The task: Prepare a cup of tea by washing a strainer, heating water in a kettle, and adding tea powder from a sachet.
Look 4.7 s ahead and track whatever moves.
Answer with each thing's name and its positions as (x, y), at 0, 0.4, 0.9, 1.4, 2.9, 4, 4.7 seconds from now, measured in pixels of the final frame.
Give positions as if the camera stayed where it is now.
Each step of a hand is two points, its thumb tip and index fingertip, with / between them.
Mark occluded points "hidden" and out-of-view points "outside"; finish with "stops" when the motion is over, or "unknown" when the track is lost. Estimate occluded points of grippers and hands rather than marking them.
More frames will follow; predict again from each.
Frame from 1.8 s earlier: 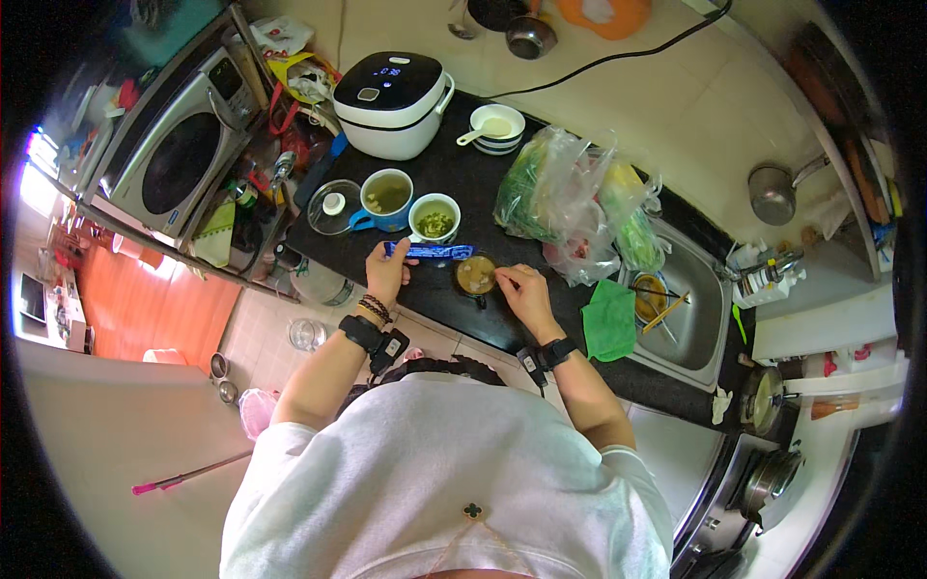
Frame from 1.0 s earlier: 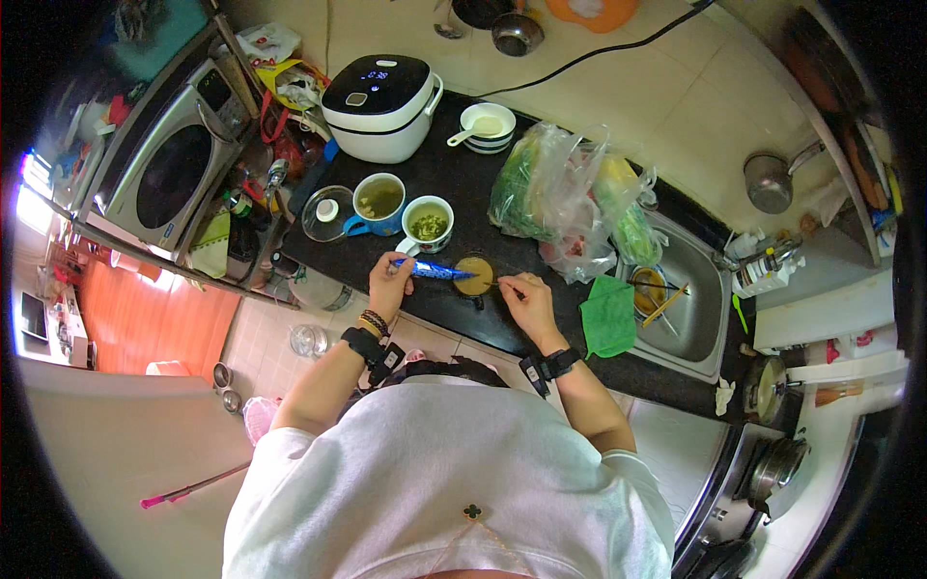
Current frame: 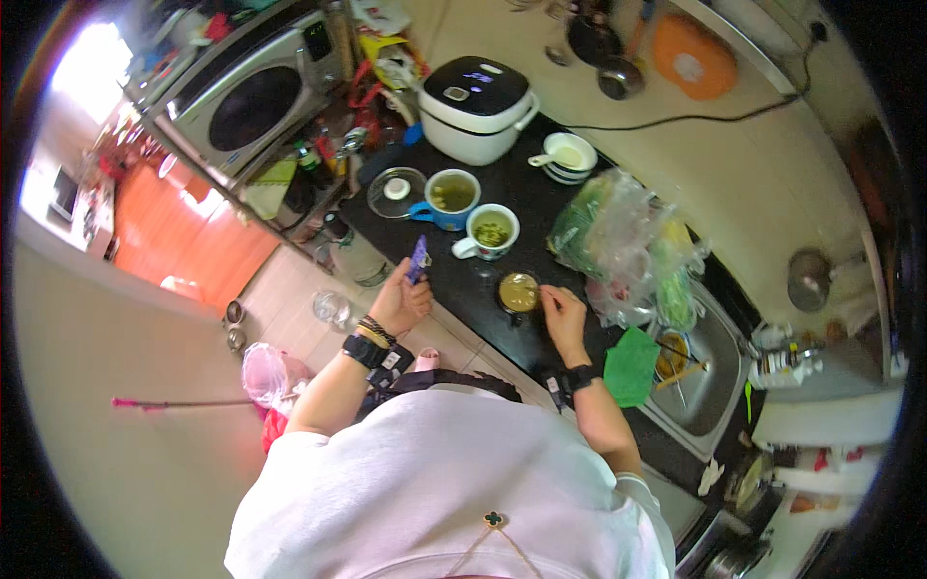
blue stick sachet: (419, 259) (474, 273) (476, 275) (295, 327) hidden hidden hidden
small metal spoon: (532, 292) (534, 303) (535, 301) (513, 311) (538, 295) (538, 292) (543, 308)
left hand: (405, 257)/(419, 279) (434, 262)/(446, 276) (448, 277)/(450, 282) (278, 353)/(285, 355) (359, 278)/(368, 284) (366, 246)/(373, 253) (425, 223)/(424, 227)
right hand: (546, 293)/(546, 289) (547, 306)/(544, 300) (549, 306)/(547, 298) (518, 331)/(525, 310) (550, 293)/(551, 288) (550, 296)/(549, 289) (552, 312)/(557, 306)

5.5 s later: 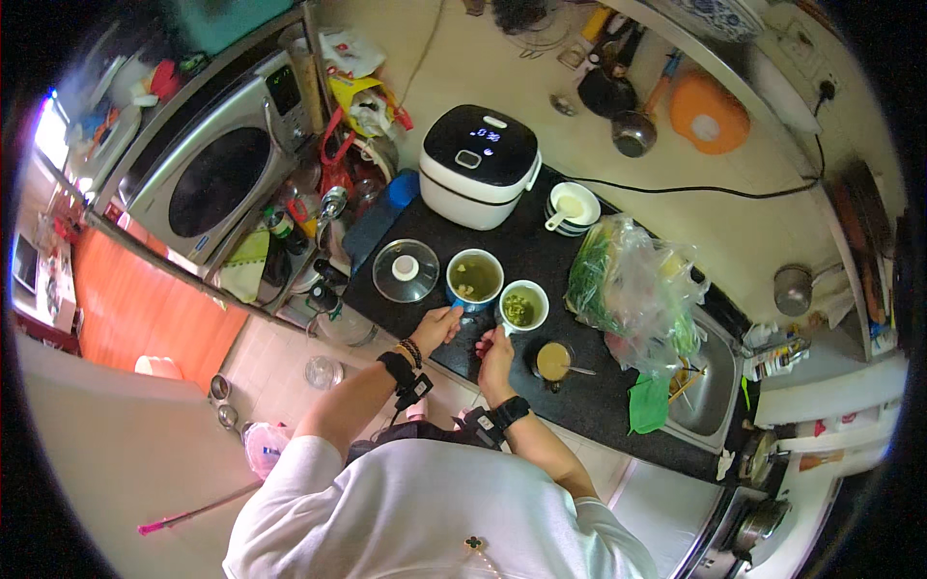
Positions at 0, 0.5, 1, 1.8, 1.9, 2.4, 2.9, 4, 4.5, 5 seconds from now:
blue mug: (474, 279) (444, 300) (253, 390) (172, 410) (173, 408) (171, 391) (161, 378) (166, 389) (174, 401) (196, 407)
white patterned mug: (521, 307) (507, 316) (393, 326) (464, 320) (477, 318) (488, 315) stops
glass lid with white knob: (406, 271) (406, 271) (406, 271) (406, 271) (406, 271) (406, 271) (406, 271) (423, 268) (303, 316) (309, 382)
left hand: (459, 308)/(453, 326) (440, 328)/(443, 350) (269, 424)/(284, 432) (184, 446)/(194, 447) (182, 443)/(192, 443) (184, 429)/(195, 441) (176, 432)/(187, 421) (182, 435)/(193, 445) (199, 440)/(210, 449) (215, 443)/(226, 453)
right hand: (500, 327)/(487, 333) (512, 341)/(503, 355) (423, 354)/(421, 372) (475, 345)/(467, 360) (486, 344)/(476, 358) (487, 364)/(488, 364) (333, 332)/(331, 301) (422, 267)/(435, 255) (314, 330)/(300, 317) (317, 384)/(309, 380)

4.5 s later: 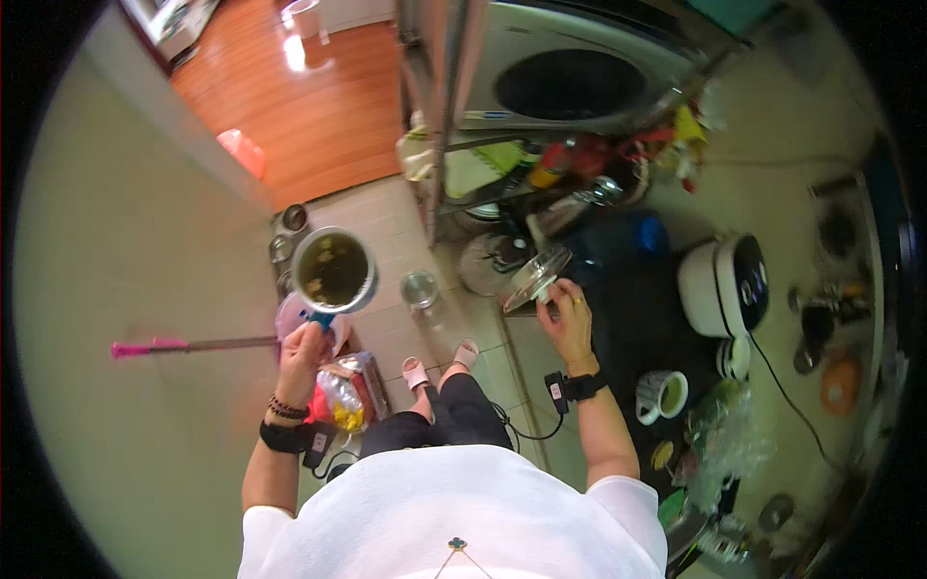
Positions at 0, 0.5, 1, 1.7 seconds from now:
blue mug: (335, 272) (315, 277) (321, 291) (324, 288)
glass lid with white knob: (536, 278) (419, 299) (418, 288) (422, 297)
right hand: (544, 303)/(552, 287) (427, 308)/(424, 300) (418, 291)/(416, 288) (410, 321)/(411, 322)

